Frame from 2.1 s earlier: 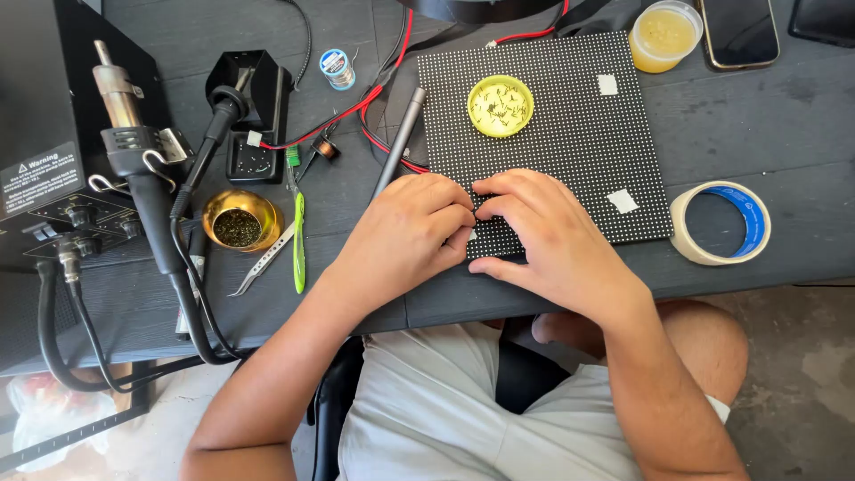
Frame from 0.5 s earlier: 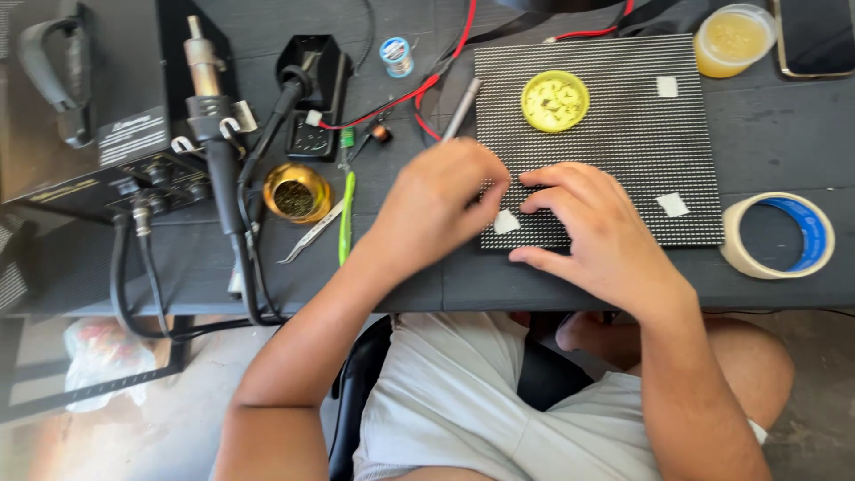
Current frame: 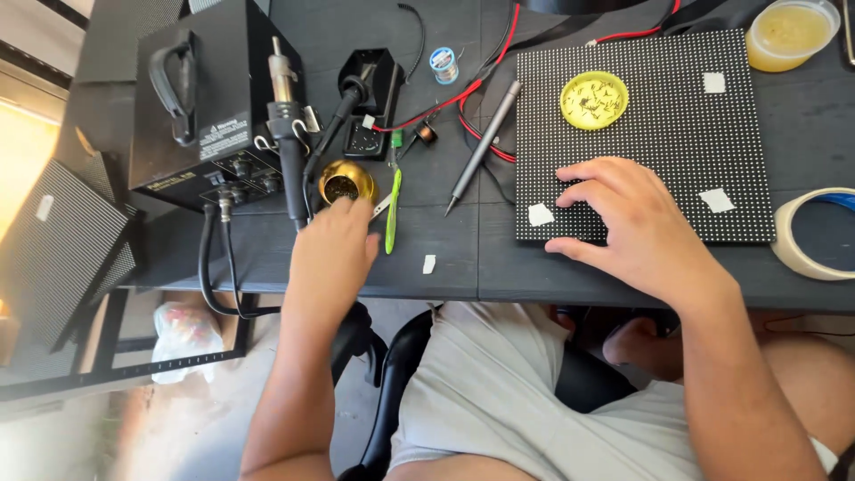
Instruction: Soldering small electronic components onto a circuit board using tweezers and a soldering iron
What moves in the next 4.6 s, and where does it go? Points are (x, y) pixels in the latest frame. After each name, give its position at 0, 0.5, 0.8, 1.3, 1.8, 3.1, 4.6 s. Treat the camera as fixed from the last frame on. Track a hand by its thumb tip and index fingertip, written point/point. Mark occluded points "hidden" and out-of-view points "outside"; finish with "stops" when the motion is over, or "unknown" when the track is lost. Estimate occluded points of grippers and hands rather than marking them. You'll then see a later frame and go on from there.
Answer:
metal tweezers: (381, 206) (374, 191) (494, 240) (501, 226) (508, 239) (488, 213) (395, 202)
left hand: (373, 241)/(360, 229) (365, 229)/(358, 220) (525, 239)/(522, 230) (520, 233)/(514, 226) (523, 241)/(523, 240) (504, 218)/(491, 215) (427, 264)/(406, 266)
right hand: (550, 247)/(563, 210) (555, 246)/(565, 211) (550, 243)/(564, 209) (546, 236)/(560, 205) (546, 236)/(560, 205) (549, 208)/(553, 205) (535, 225)/(534, 222)

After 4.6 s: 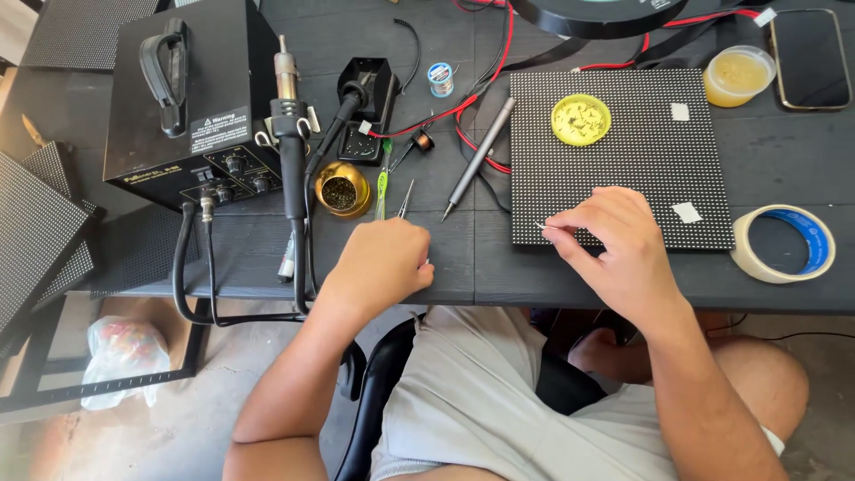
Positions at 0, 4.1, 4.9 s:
left hand: (430, 267)/(408, 269) (501, 283)/(487, 304) (497, 205)/(480, 180)
right hand: (549, 226)/(548, 223) (572, 294)/(551, 284) (615, 240)/(614, 244)

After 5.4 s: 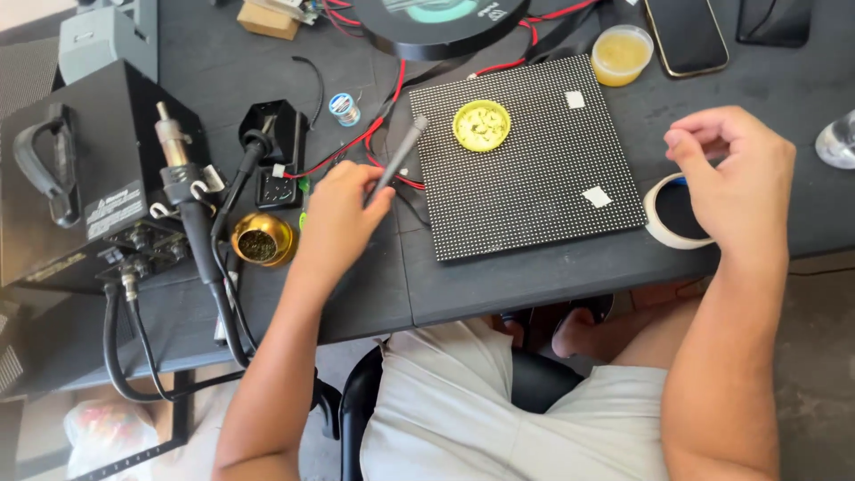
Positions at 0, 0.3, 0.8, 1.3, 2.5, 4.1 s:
gray pen-shaped electric screwdriver: (394, 163) (415, 151) (405, 134) (397, 137) (415, 150) (455, 169)
left hand: (388, 194)/(384, 178) (438, 175)/(442, 177) (426, 153)/(433, 144) (418, 151)/(425, 133) (444, 166)/(444, 145) (477, 195)/(471, 195)
right hand: (675, 134)/(676, 135) (670, 133)/(665, 123) (564, 178)/(572, 153) (498, 246)/(488, 215) (502, 239)/(502, 191) (498, 188)/(503, 189)

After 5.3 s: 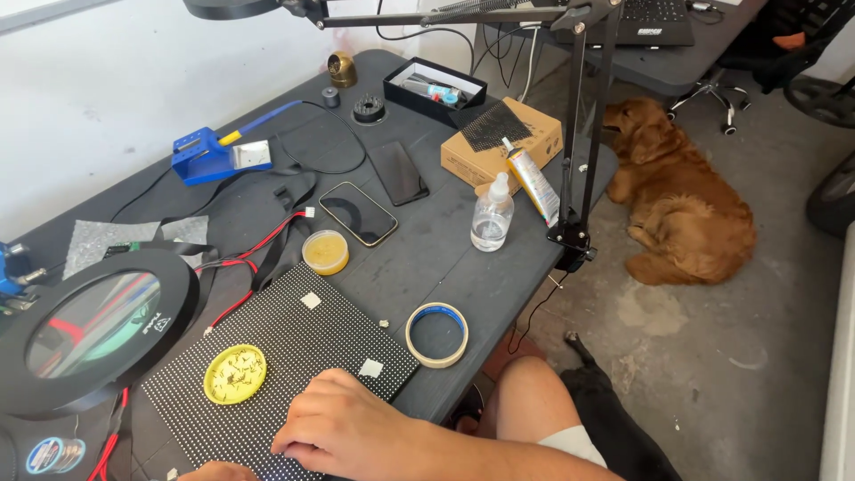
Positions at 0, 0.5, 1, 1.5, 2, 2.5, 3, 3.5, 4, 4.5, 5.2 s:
gray pen-shaped electric screwdriver: hidden hidden outside outside outside outside outside outside outside outside (190, 440)
right hand: (284, 448)/(279, 449) (286, 454)/(282, 453) (287, 458)/(284, 455) (287, 462)/(281, 458) (280, 478)/(274, 470) outside/(271, 473) (272, 465)/(273, 462) (255, 465)/(253, 462) (271, 435)/(265, 435) (281, 422)/(271, 421) (284, 412)/(284, 408)

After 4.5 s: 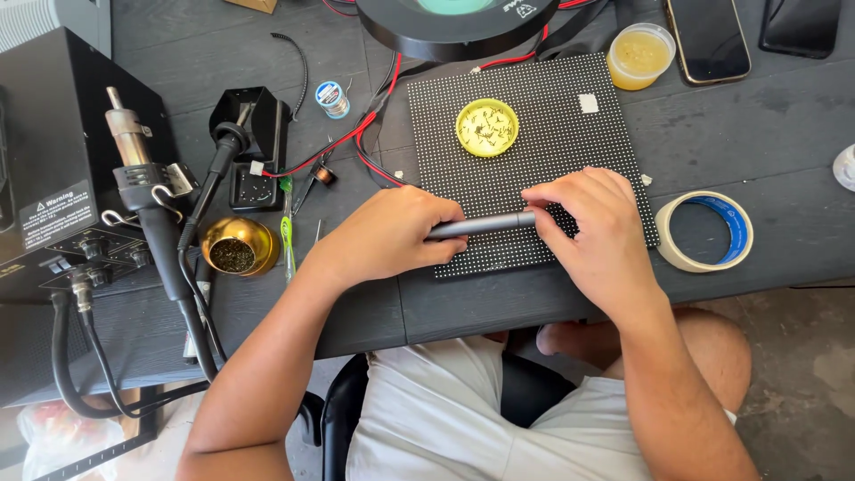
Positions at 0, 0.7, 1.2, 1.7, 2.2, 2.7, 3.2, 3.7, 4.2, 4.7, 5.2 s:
gray pen-shaped electric screwdriver: (457, 228) (452, 163) (438, 148) (407, 159) (391, 140) (376, 139) (374, 136) (405, 204) (412, 208) (419, 177) (456, 127)
left hand: (455, 249)/(454, 238) (465, 176)/(455, 169) (449, 154)/(443, 142) (423, 168)/(415, 149) (404, 152)/(387, 154) (383, 164)/(360, 149) (389, 142)/(367, 146) (416, 215)/(403, 222) (420, 219)/(398, 229) (438, 185)/(409, 181) (466, 138)/(456, 115)
right hand: (532, 206)/(528, 199) (549, 200)/(551, 196) (557, 198)/(559, 186) (490, 154)/(490, 147) (465, 284)/(479, 207) (433, 285)/(471, 206) (428, 293)/(450, 207) (440, 269)/(463, 202) (439, 261)/(457, 214) (455, 270)/(471, 225) (465, 285)/(480, 230)

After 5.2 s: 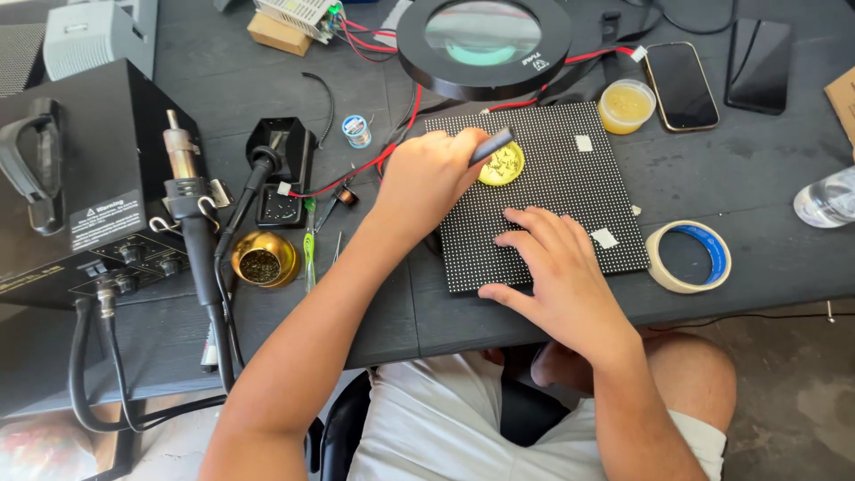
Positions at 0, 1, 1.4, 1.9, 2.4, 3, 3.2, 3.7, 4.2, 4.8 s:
gray pen-shaped electric screwdriver: (478, 152) (388, 203) (389, 204) (389, 206) (419, 222) (420, 244) stops
black plastic mesh cover for LED panel: (486, 247) (486, 247) (486, 247) (486, 247) (486, 247) (493, 245) (493, 243) (491, 241) (500, 228) (518, 230)
left hand: (485, 162)/(478, 142) (410, 170)/(384, 168) (409, 176)/(383, 164) (411, 173)/(378, 156) (440, 190)/(423, 182) (460, 218)/(437, 204) (457, 218)/(437, 204) (458, 215)/(439, 202) (468, 198)/(459, 158) (491, 210)/(493, 180)
right hand: (484, 292)/(498, 242) (547, 285)/(560, 232) (548, 282)/(558, 239) (537, 279)/(541, 252) (539, 277)/(543, 254) (541, 270)/(542, 252) (541, 270)/(542, 250) (543, 269)/(543, 249) (554, 273)/(556, 254) (570, 239)/(568, 195)

